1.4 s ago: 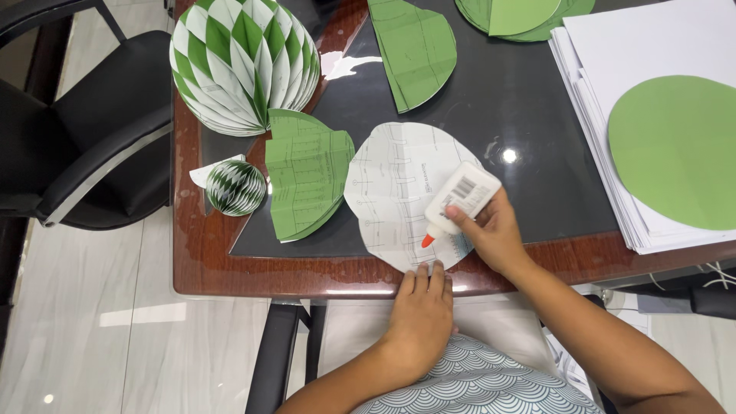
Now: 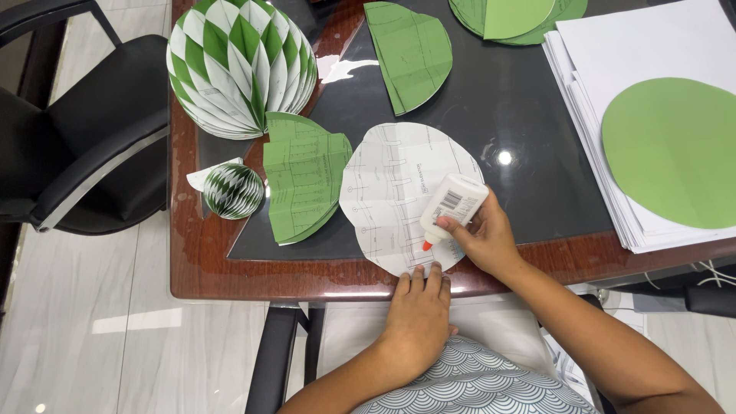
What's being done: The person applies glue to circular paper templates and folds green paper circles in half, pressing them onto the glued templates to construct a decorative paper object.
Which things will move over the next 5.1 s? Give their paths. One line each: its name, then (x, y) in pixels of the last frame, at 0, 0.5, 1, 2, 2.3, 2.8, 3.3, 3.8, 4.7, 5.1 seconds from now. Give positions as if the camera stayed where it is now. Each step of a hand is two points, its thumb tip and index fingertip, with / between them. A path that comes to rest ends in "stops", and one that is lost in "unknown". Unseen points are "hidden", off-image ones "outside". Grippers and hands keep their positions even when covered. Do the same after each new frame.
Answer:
white glue bottle with orange tip: (453, 208) (474, 206) (497, 201) (559, 158) (552, 143) (542, 137) stops
printed paper circle, white inside and green outside: (411, 198) (411, 198) (411, 198) (411, 198) (411, 198) (432, 191) (453, 186) (451, 190) stops
left hand: (454, 330)/(442, 277) (456, 329)/(443, 275) (455, 329)/(443, 276) (389, 253)/(325, 214) (376, 268)/(325, 247) (397, 248)/(364, 211) (431, 222)/(416, 191) (443, 237)/(411, 204) (435, 235)/(410, 210) (445, 244)/(409, 212)
right hand: (441, 222)/(456, 192) (463, 218)/(480, 189) (484, 214)/(501, 186) (568, 158)/(542, 152) (552, 155)/(513, 155) (569, 151)/(508, 167) (512, 215)/(517, 216) (496, 194)/(494, 174) (430, 237)/(417, 205) (451, 227)/(445, 200)

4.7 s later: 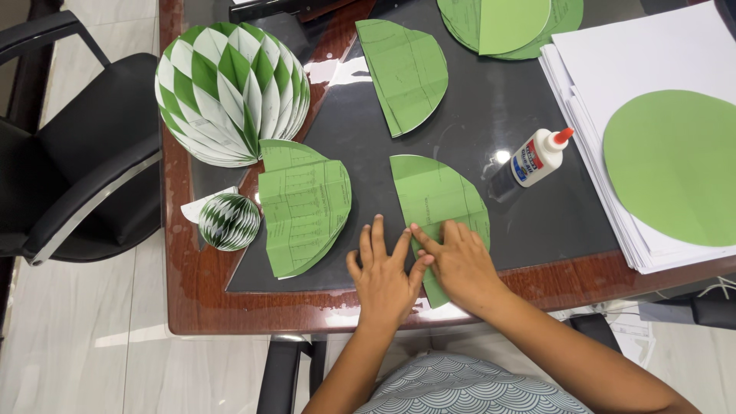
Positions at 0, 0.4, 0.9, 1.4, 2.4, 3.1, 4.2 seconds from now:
right hand: (427, 258)/(412, 226) (447, 247)/(441, 219) (480, 237)/(473, 214) (431, 262)/(437, 249) (468, 270)/(476, 258) (418, 217)/(402, 195) (469, 193)/(449, 166)

